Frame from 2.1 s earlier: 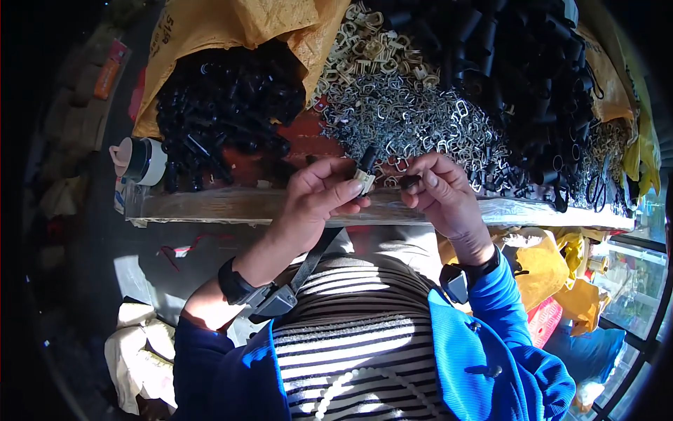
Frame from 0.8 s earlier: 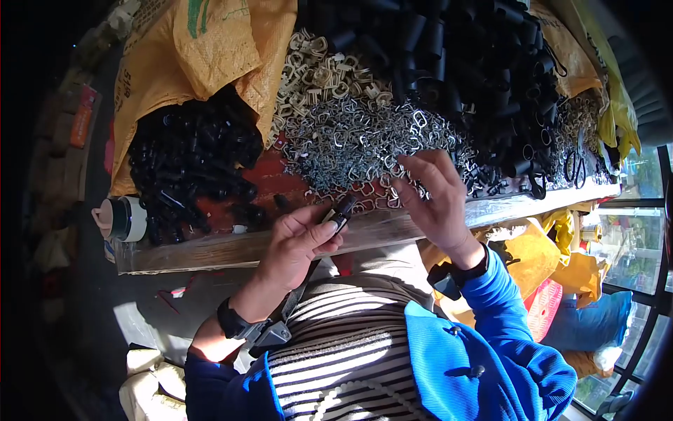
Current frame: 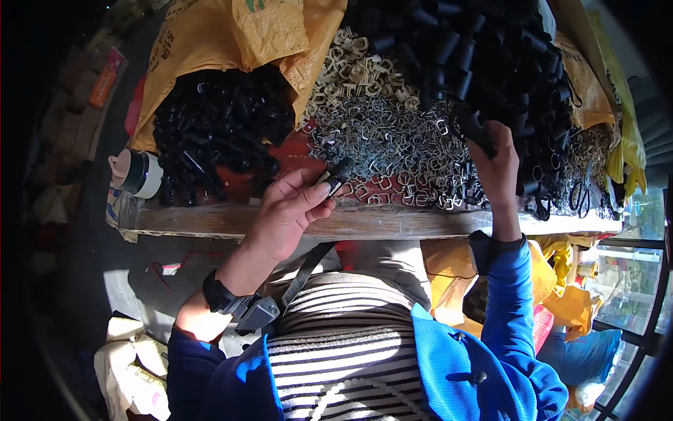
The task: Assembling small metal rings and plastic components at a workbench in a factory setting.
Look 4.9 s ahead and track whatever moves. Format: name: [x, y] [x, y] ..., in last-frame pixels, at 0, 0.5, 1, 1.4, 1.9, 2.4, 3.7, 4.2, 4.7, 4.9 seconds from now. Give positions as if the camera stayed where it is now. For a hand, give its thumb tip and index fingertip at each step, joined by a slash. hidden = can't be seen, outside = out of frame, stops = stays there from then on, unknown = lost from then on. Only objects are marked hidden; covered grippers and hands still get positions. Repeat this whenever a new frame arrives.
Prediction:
black plastic core with beige clip: [334, 177] [343, 207] [339, 220] [336, 210] hidden hidden hidden hidden hidden hidden
black plastic handle sleeve: [476, 133] [384, 209] [369, 224] [358, 222] [372, 237] [369, 220] [399, 235] [359, 241] [365, 232] [463, 232]
left hand: [320, 185]/[329, 172] [340, 207]/[349, 196] [340, 221]/[348, 212] [334, 204]/[339, 188] [353, 226]/[351, 189] [355, 229]/[357, 185] [391, 239]/[383, 187] [367, 180]/[393, 157] [364, 167]/[387, 148] [325, 191]/[316, 158]
right hand: [469, 146]/[484, 126] [377, 228]/[374, 191] [366, 240]/[358, 207] [353, 245]/[351, 196] [364, 281]/[330, 207] [363, 246]/[348, 195] [389, 251]/[380, 224] [355, 255]/[352, 224] [363, 245]/[359, 215] [465, 234]/[454, 208]

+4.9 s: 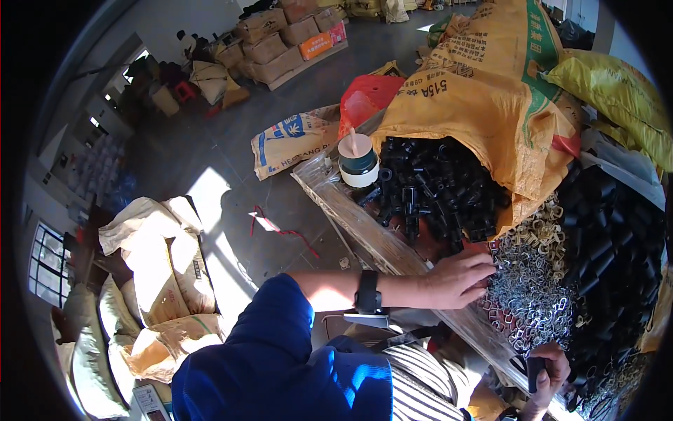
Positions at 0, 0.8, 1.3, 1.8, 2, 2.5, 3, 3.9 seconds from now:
black plastic tubular core: [448, 261] [453, 254] [455, 249] [468, 269] [467, 271] [473, 285] [482, 307] [478, 283]
left hand: [482, 295]/[493, 271] [448, 275]/[449, 265] [457, 260]/[464, 240] [473, 270]/[480, 262] [472, 273]/[483, 267] [477, 302]/[480, 296] [479, 320]/[485, 306] [481, 300]/[481, 296]
right hand: [539, 373]/[540, 356] [540, 378]/[547, 373] [538, 348]/[542, 343] [531, 344]/[533, 340] [530, 344]/[532, 341] [525, 342]/[532, 337] [526, 333]/[527, 329] [504, 309]/[506, 308]

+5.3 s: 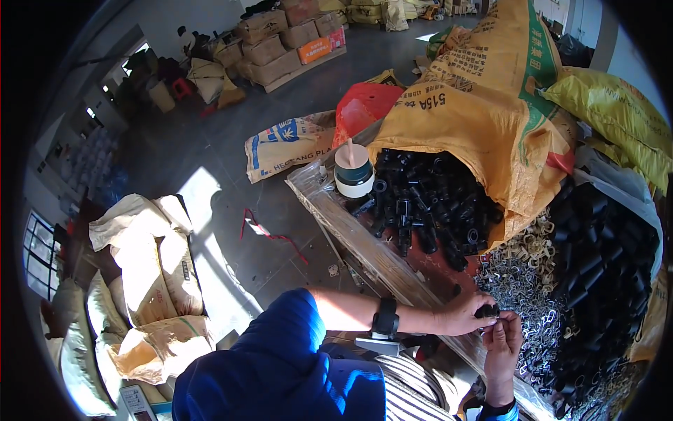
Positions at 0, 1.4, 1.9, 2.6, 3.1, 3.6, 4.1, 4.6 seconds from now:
black plastic tubular core: [487, 312] [479, 319] [479, 310] [477, 314] [475, 309] [478, 295] [483, 311] [483, 324]
left hand: [493, 320]/[489, 309] [477, 315]/[484, 311] [476, 312]/[484, 310] [485, 327]/[484, 323] [484, 322]/[480, 320] [486, 307]/[485, 300] [482, 305]/[487, 305] [479, 319]/[486, 319]
right hand: [499, 320]/[501, 315] [486, 335]/[484, 331] [491, 332]/[483, 330] [488, 330]/[480, 330] [486, 327]/[483, 326] [489, 325]/[487, 324] [487, 330]/[489, 326] [478, 335]/[482, 331]

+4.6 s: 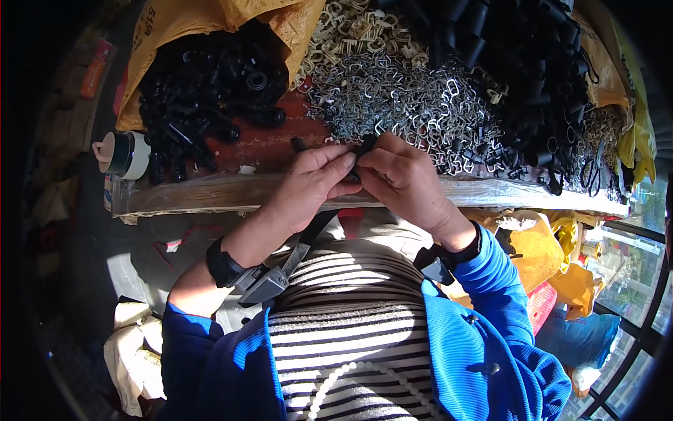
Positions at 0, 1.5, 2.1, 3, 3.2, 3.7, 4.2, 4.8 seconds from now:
black plastic tubular core: [362, 155] [349, 139] [356, 140] [360, 140] [374, 144] [363, 140] [378, 142] [357, 134]
small metal ring: hidden hidden hidden [437, 138] [393, 146] [378, 156] [387, 160] [382, 143]
left hand: [348, 155]/[364, 147] [330, 139]/[349, 131] [337, 143]/[354, 142] [342, 143]/[359, 141] [350, 147]/[369, 141] [345, 148]/[359, 135] [358, 142]/[372, 133] [337, 138]/[357, 137]
right hand: [366, 172]/[365, 166] [368, 162]/[368, 132] [448, 148]/[451, 135] [443, 136]/[439, 143] [403, 152]/[401, 154] [385, 151]/[379, 146] [396, 153]/[391, 153] [390, 147]/[391, 152]

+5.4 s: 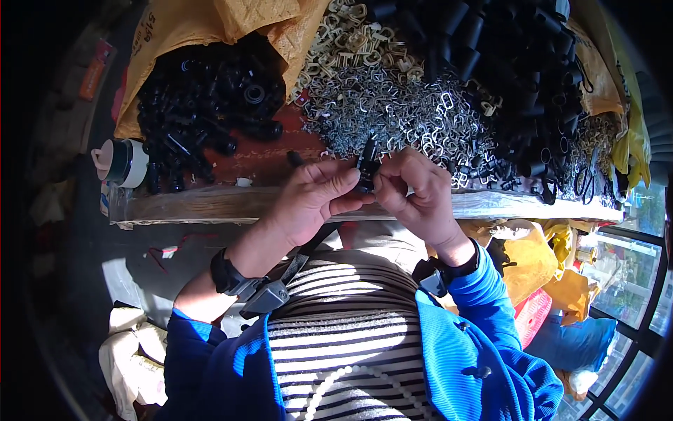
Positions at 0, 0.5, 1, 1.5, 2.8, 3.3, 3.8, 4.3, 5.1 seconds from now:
black plastic tubular core: [367, 166] [364, 168] [352, 167] [373, 153] [369, 174] [358, 166] [358, 166] [365, 164] [355, 167]
beige plastic clip: hidden hidden [490, 109] [395, 160] [369, 185] [358, 175] [359, 175] [356, 175] [351, 175]
small black button cap: hidden hidden hidden hidden hidden hidden [434, 154] [368, 168] hidden
left hand: [347, 172]/[364, 170] [351, 177]/[366, 170] [339, 175]/[353, 170] [356, 164]/[373, 148] [356, 182]/[370, 173] [348, 168]/[360, 166] [347, 171]/[357, 167] [353, 168]/[363, 163] [345, 166]/[358, 173]
right hand: [380, 179]/[386, 178] [373, 183]/[383, 178] [489, 122]/[493, 114] [417, 151]/[407, 156] [380, 181]/[383, 178] [448, 166]/[456, 157] [435, 159]/[439, 147] [369, 183]/[369, 159] [476, 66]/[485, 67]

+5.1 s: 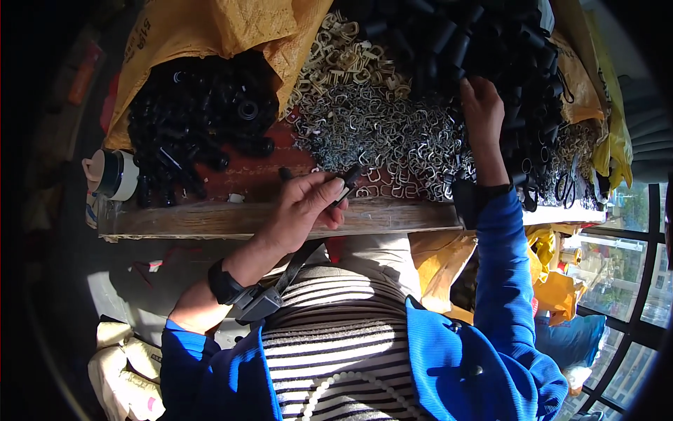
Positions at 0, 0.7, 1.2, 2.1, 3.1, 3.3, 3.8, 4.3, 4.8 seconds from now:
black plastic tubular core: [345, 184] [340, 190] [338, 202] hidden hidden hidden hidden hidden hidden
black plastic handle sleeve: [466, 80] [376, 188] [369, 202] [364, 221] [377, 221] [427, 219] hidden hidden hidden
black plastic tubular core: [257, 146] [257, 146] [257, 146] [257, 146] [257, 146] [257, 146] [257, 146] [266, 152] [242, 137]
left hand: [336, 183]/[348, 189] [331, 180]/[342, 175] [337, 195]/[345, 189] [347, 211]/[349, 196] [357, 222]/[355, 187] [333, 209]/[327, 162] [245, 150]/[246, 130] [257, 164]/[255, 152] [245, 155]/[232, 160]
right hand: [460, 83]/[468, 82] [364, 206]/[366, 166] [363, 220]/[357, 181] [362, 261]/[335, 190] [366, 239]/[360, 210] [428, 229]/[425, 208] [472, 221]/[474, 214] [395, 174]/[399, 172] [398, 169]/[401, 164]

